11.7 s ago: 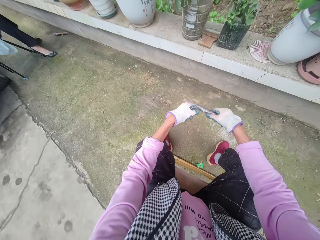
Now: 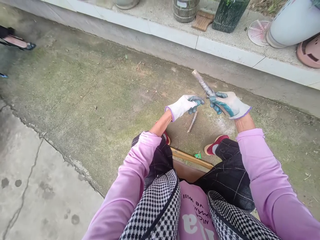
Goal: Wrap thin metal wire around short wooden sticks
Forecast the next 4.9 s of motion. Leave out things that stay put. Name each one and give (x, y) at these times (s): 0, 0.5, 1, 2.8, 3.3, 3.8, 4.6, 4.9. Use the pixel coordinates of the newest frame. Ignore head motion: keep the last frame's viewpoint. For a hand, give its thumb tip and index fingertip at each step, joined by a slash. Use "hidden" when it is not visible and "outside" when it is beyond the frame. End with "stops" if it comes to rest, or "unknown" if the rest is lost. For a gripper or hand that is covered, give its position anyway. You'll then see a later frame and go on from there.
thick wooden stick wrapped with wire: (209, 91) (192, 125) (208, 97) (198, 120) (206, 101) (202, 110) (217, 93) (220, 90)
thin short wooden stick with wire: (193, 122) hidden hidden (183, 127) (183, 127) (183, 127) (183, 127) (182, 131)
right hand: (204, 99)/(209, 100) (196, 130)/(203, 130) (207, 104)/(211, 105) (201, 128)/(200, 123) (203, 114)/(204, 114) (204, 115)/(209, 115) (218, 100)/(213, 105) (218, 91)/(217, 99)

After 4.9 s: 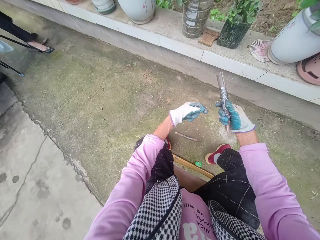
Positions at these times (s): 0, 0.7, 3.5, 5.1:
thick wooden stick wrapped with wire: (224, 101) (206, 117) (209, 103) (204, 116)
thin short wooden stick with wire: (186, 137) (186, 136) (176, 133) hidden
left hand: (206, 111)/(204, 114) (198, 111)/(199, 113) (205, 117)/(203, 113) unknown
right hand: (222, 101)/(221, 109) (208, 122)/(213, 124) (207, 109)/(213, 112) (207, 120)/(210, 122)

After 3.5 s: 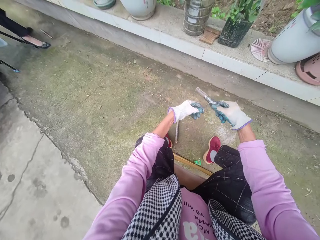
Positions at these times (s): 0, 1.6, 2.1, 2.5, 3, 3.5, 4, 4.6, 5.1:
thick wooden stick wrapped with wire: (210, 101) (204, 114) (208, 109) (207, 110) (204, 105) (202, 101) (211, 93) (199, 125) (213, 95)
thin short wooden stick with wire: (177, 131) hidden (171, 126) (171, 126) (171, 126) (171, 126) (171, 126) (170, 126) hidden
right hand: (208, 107)/(214, 110) (207, 118)/(210, 120) (208, 116)/(207, 116) (205, 115)/(211, 116) (202, 104)/(202, 113) (197, 107)/(201, 108) (206, 100)/(209, 100) (201, 130)/(206, 128) (207, 101)/(212, 101)

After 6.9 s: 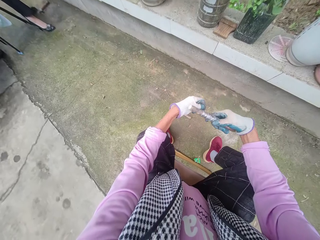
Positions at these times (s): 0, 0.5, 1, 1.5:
thick wooden stick wrapped with wire: (209, 117) (215, 100) (210, 114) (210, 109)
right hand: (209, 126)/(210, 123) (210, 107)/(215, 107) (210, 123)/(210, 120) (212, 114)/(213, 115)

